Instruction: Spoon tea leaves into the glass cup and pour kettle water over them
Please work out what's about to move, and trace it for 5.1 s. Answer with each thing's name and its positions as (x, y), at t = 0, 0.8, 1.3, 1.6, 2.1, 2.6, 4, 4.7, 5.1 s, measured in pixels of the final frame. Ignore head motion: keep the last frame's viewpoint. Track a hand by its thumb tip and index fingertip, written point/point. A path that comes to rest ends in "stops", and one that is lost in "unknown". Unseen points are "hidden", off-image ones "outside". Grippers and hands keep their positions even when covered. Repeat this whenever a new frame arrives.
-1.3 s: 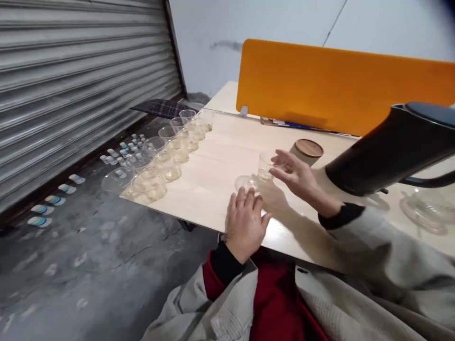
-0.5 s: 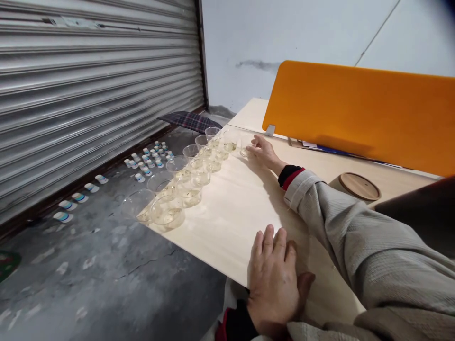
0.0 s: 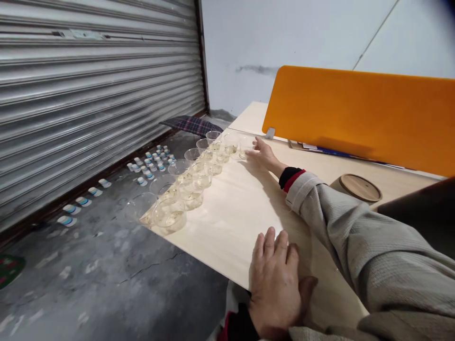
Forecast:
clear plastic cup: hidden hidden outside outside hidden (447, 271) (360, 245) (365, 244) (365, 244)
left hand: (314, 277)/(295, 246) (302, 268)/(290, 241) (303, 265)/(287, 238) (307, 266)/(286, 236) (307, 265)/(288, 237) (305, 267)/(290, 239) stops
right hand: (244, 151)/(253, 135) outside unknown

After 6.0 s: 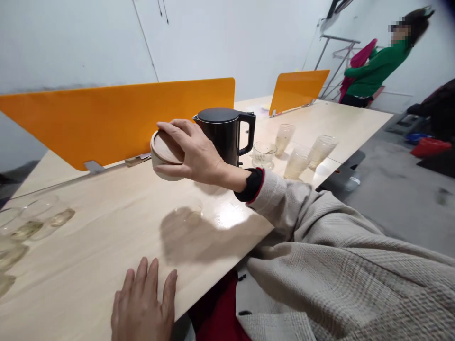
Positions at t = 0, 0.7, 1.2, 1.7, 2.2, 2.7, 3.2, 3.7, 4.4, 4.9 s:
ceramic tea canister: (168, 163) (220, 256) (208, 251) (210, 253) (211, 244) (208, 244) (207, 245) (209, 243) (211, 244) (215, 241)
round wooden lid: (167, 148) (221, 243) (207, 242) (206, 241) (238, 187) (246, 191) stops
long gold spoon: (268, 154) (268, 154) (268, 154) (268, 154) (268, 154) (268, 154) (264, 153) (265, 154) (283, 145) (264, 173)
left hand: (170, 278)/(158, 263) (212, 269)/(195, 242) (227, 258)/(195, 229) (228, 254)/(194, 230) (226, 254)/(193, 232) (224, 251)/(190, 231) (223, 251)/(188, 232) (226, 253)/(192, 231) (226, 254)/(193, 233) (233, 258)/(194, 232)
right hand: (157, 166)/(153, 128) (215, 279)/(200, 228) (200, 280)/(190, 227) (197, 261)/(187, 226) (233, 195)/(232, 178) (256, 176)/(259, 163) (260, 153)/(263, 148) (263, 153)/(265, 151) (299, 145)/(292, 146) unknown

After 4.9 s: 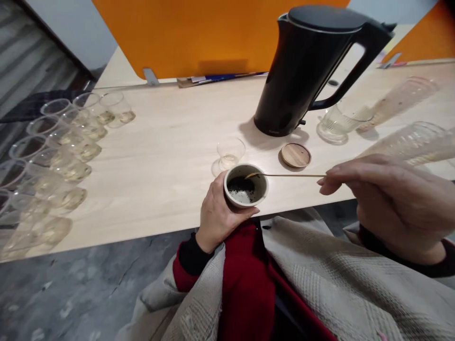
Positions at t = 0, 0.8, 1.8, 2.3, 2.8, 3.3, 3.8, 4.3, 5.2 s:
long gold spoon: (347, 137) (262, 179) (259, 175) (257, 187) (271, 172) (283, 143) (263, 137) (263, 138) (370, 121)

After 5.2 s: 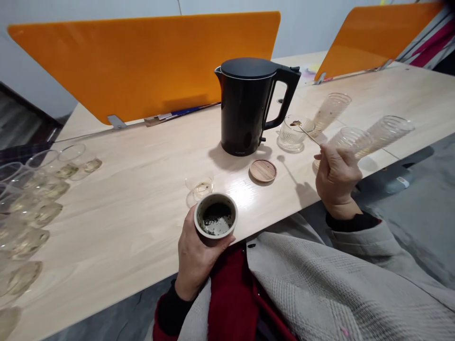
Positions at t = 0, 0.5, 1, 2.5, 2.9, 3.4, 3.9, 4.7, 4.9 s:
ceramic tea canister: (215, 218) (216, 218) (216, 219) (210, 232) (211, 240) (132, 197) (179, 154) (186, 152) (186, 152)
round wooden lid: (262, 170) (262, 170) (262, 170) (208, 226) (201, 245) (118, 180) (173, 138) (182, 138) (182, 138)
long gold spoon: (309, 135) (301, 130) (301, 132) stops
left hand: (231, 232)/(200, 204) (230, 232)/(199, 204) (233, 234)/(200, 204) (233, 237)/(203, 210) (238, 247)/(200, 212) (156, 193)/(114, 176) (190, 154)/(171, 138) (194, 157)/(181, 136) (195, 157)/(182, 136)
right hand: (325, 154)/(318, 144) (309, 138)/(305, 135) (305, 130)/(307, 127) (213, 248)/(193, 216) (229, 273)/(198, 218) (240, 203)/(231, 187) (231, 200)/(224, 185) (266, 147)/(268, 129) unknown

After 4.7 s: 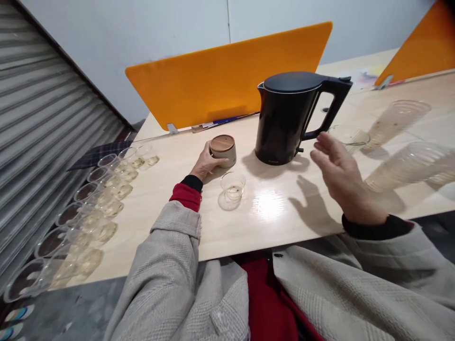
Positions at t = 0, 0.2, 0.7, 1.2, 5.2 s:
clear plastic cup: (233, 187) (233, 187) (233, 187) (233, 188) (229, 195)
black electric kettle: (285, 118) (285, 118) (286, 120) (286, 122) (273, 216)
left hand: (230, 161)/(220, 142) (230, 161)/(221, 142) (210, 156)/(200, 136) (235, 199)/(238, 165) (296, 225)/(279, 194)

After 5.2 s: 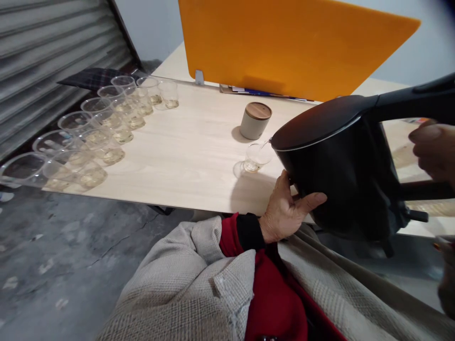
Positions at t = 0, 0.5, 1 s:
black electric kettle: (340, 170) (342, 169) (358, 133)
left hand: (335, 193)/(308, 171) (340, 194)/(310, 168) (338, 217)/(327, 174)

